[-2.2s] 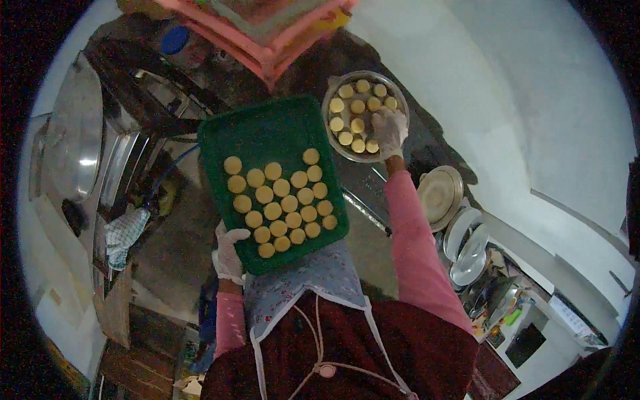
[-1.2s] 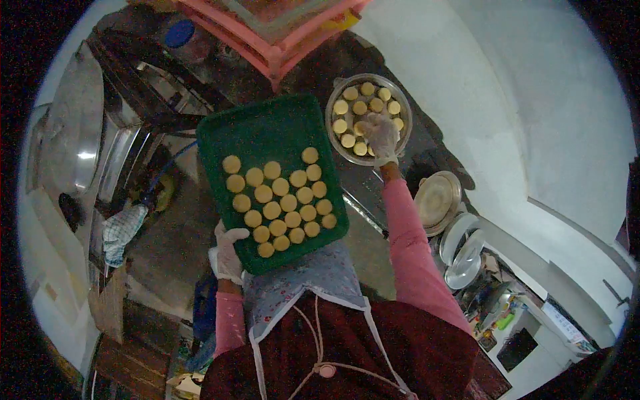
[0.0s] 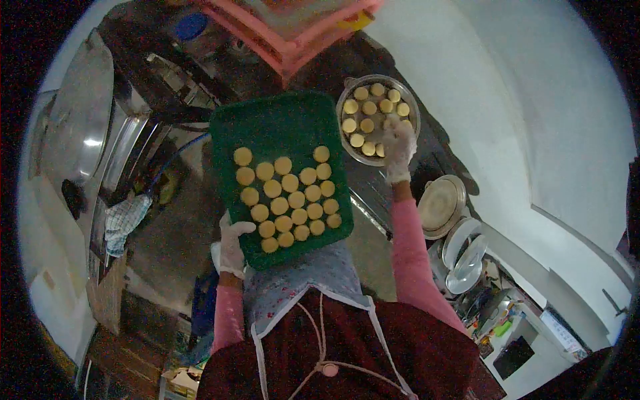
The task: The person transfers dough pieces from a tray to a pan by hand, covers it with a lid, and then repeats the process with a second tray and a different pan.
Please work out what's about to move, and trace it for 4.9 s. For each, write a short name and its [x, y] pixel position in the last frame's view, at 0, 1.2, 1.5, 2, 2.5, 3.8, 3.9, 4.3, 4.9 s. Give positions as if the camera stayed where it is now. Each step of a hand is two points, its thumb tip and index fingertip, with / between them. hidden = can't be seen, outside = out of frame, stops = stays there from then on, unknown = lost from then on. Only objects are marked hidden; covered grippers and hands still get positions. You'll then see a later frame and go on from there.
green plastic tray: [281, 178] [277, 177] [281, 174] [279, 173] [338, 179] [409, 186] [402, 177] [395, 175] [330, 141]
round aluminium lid: [467, 264] [467, 264] [467, 264] [467, 264] [467, 264] [467, 264] [467, 264] [471, 255] [482, 221]
round yellow dough piece: [321, 154] [380, 133] stops
round yellow dough piece: [324, 171] [324, 171] [324, 171] [324, 171] [372, 190] [421, 217] stops
left hand: [242, 230]/[243, 221] [245, 231]/[236, 208] [246, 231]/[237, 209] [241, 228]/[237, 205] [287, 221]/[281, 189] [379, 210]/[372, 194] [365, 197]/[362, 184] [367, 220]/[358, 196] [278, 227]/[277, 205]
right hand: [383, 128]/[386, 118] [378, 132]/[387, 132] [383, 133]/[390, 130] [392, 125]/[397, 123] [368, 182]/[370, 170] [422, 219]/[425, 214] [432, 227]/[436, 222] [469, 257]/[472, 257] [478, 229]/[478, 226]

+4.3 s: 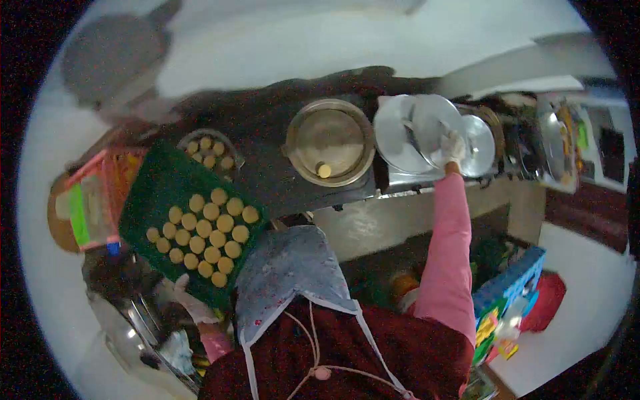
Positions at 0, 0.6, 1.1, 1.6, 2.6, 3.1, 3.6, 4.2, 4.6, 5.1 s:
green plastic tray: [192, 224] [141, 268] [139, 269] [147, 261] [215, 218] [212, 198] [241, 196] [247, 203] [235, 208] [231, 207]
round aluminium lid: [438, 130] [297, 136] [144, 206] [152, 178] stops
round yellow dough piece: [175, 214] [175, 214] [175, 214] [175, 214] [175, 214] [175, 214] [209, 191] [243, 186] [308, 148] [300, 158]
left hand: [186, 280]/[185, 265] [153, 322]/[153, 311] [147, 322]/[148, 311] [161, 325]/[151, 311] [200, 280]/[200, 266] [192, 250]/[192, 232] [212, 239]/[215, 218] [218, 247]/[218, 221] [207, 254]/[211, 246] [207, 252]/[205, 236]
right hand: [439, 134]/[444, 129] [323, 140]/[327, 134] [190, 188]/[194, 180] [215, 175]/[219, 165] [319, 173]/[321, 165] [302, 162]/[300, 153] [252, 190]/[251, 173] [271, 183]/[262, 173] [318, 150]/[320, 141] [306, 156]/[312, 153]

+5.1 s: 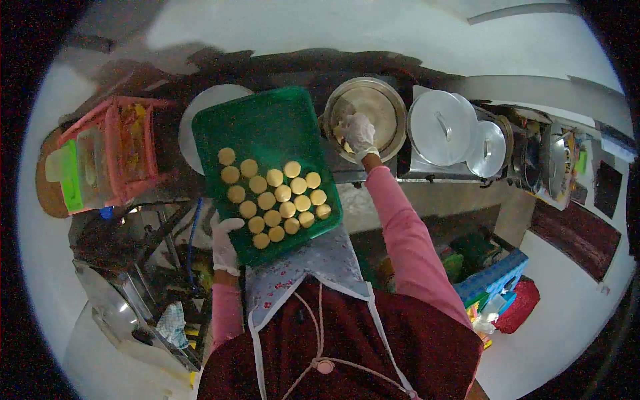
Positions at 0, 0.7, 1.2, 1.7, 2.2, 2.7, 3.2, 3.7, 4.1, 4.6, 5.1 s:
green plastic tray: [267, 174] [278, 164] [275, 163] [263, 166] [261, 166] [289, 163] [271, 165] [264, 166] [270, 162] [291, 159] [278, 168]
round yellow dough piece: [292, 169] [302, 162] [307, 152] [342, 115] [340, 110] stops
round yellow dough piece: [226, 156] [226, 156] [226, 156] [226, 156] [226, 156] [247, 137] [309, 98] [347, 97] stops
round yellow dough piece: [249, 168] [249, 168] [249, 168] [249, 168] [249, 168] [249, 168] [249, 168] [249, 168] [249, 168] [274, 150] [367, 100]
left hand: [236, 223]/[231, 204] [245, 209]/[243, 188] [244, 213]/[242, 193] [236, 218]/[228, 197] [236, 217]/[232, 195] [254, 206]/[253, 181] [239, 213]/[236, 191] [236, 214]/[227, 192] [236, 212]/[232, 191] [256, 203]/[254, 175] [241, 221]/[235, 198]
right hand: [341, 130]/[346, 127] [302, 164]/[298, 147] [308, 155]/[302, 141] [340, 116]/[343, 107] [343, 109]/[344, 101] [260, 143]/[256, 124] [313, 104]/[313, 97] [347, 97]/[352, 91] [340, 95]/[344, 83] [275, 155]/[274, 140] [354, 103]/[358, 96]

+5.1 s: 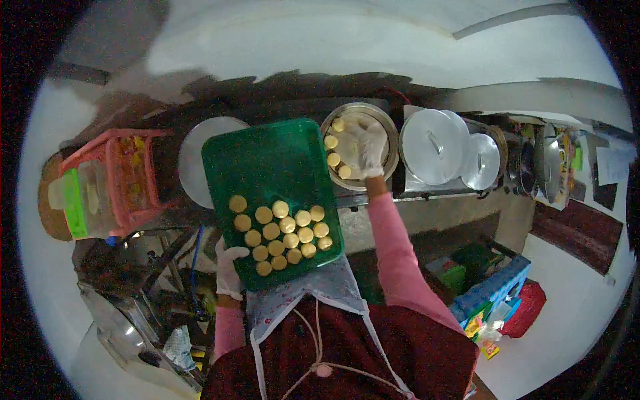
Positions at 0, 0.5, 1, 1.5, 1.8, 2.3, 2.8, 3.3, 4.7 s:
green plastic tray: [273, 202] [274, 207] [278, 198] [305, 210] [303, 213] [273, 206] [274, 218] [273, 234] [329, 268]
round yellow dough piece: [356, 130] [354, 116] stops
round yellow dough piece: [237, 204] [237, 204] [237, 204] [279, 208] [278, 208] [376, 130] [372, 122] stops
round yellow dough piece: [280, 209] [280, 209] [280, 209] [280, 209] [280, 209] [280, 209] [280, 209] [280, 242] [358, 179]
left hand: [241, 253]/[234, 232] [245, 260]/[238, 240] [244, 243]/[238, 222] [261, 240]/[264, 225] [260, 244]/[265, 232] [239, 259]/[244, 254] [260, 277]/[255, 264] [274, 288]/[266, 277] [345, 310]/[338, 302]
right hand: [344, 132]/[347, 124] [353, 115]/[358, 113] [300, 165]/[297, 146] [271, 204]/[269, 185] [269, 208]/[270, 196] [374, 124]/[379, 122] [371, 122]/[376, 118] [290, 233]/[278, 226] [362, 169]/[359, 162]

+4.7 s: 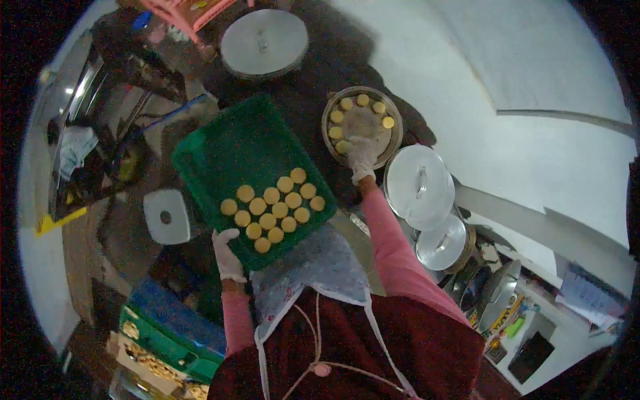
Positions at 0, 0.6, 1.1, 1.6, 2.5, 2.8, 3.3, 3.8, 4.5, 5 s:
green plastic tray: [255, 180] [281, 193] [277, 201] [278, 196] [290, 199] [289, 203] [284, 204] [282, 202] [287, 198] [293, 192]
round yellow dough piece: [298, 175] [319, 181] [355, 154] stops
round yellow dough piece: [285, 184] [285, 184] [285, 184] [285, 184] [374, 147] [373, 154] stops
round yellow dough piece: [308, 190] [308, 190] [308, 190] [308, 190] [308, 190] [308, 190] [308, 190] [308, 190] [308, 190] [344, 198]
left hand: [230, 235]/[230, 225] [263, 245]/[258, 232] [265, 254]/[256, 239] [266, 247]/[254, 236] [274, 252]/[264, 240] [278, 256]/[266, 242] [277, 256]/[265, 242] [274, 254]/[263, 242] [277, 251]/[264, 233] [277, 247]/[268, 235]
right hand: [351, 146]/[353, 140] [323, 189]/[324, 185] [357, 154]/[359, 145] [357, 150]/[357, 138] [367, 144]/[369, 139] [373, 150]/[371, 145] [356, 159]/[357, 148] [370, 152]/[371, 146] [347, 180]/[337, 174] [348, 198]/[346, 195]

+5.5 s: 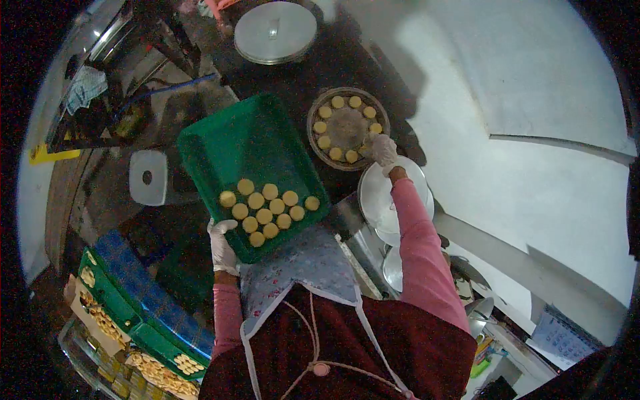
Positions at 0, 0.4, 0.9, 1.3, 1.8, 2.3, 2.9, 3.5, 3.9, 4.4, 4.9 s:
green plastic tray: [254, 176] [254, 170] [259, 163] [269, 165] [265, 161] [249, 162] [248, 160] [245, 161] stops
round yellow dough piece: [270, 191] [270, 191] [274, 179] [285, 180] [302, 159] [362, 124] [353, 114] [343, 116] [352, 120] [349, 120] [353, 127]
left hand: [231, 223]/[228, 213] [231, 218]/[228, 206] [232, 215]/[225, 201] [241, 213]/[238, 195] [239, 210]/[233, 197] [225, 210]/[222, 198] [227, 207]/[224, 197] [222, 209]/[220, 198] stops
right hand: [366, 146]/[367, 138] [371, 145]/[368, 140] [278, 186]/[275, 170] [281, 188]/[283, 175] [298, 169]/[295, 156] [363, 124]/[366, 120] [354, 114]/[357, 106] [344, 115]/[350, 108] [360, 123]/[360, 124] [353, 120]/[355, 116] [356, 132]/[356, 128]

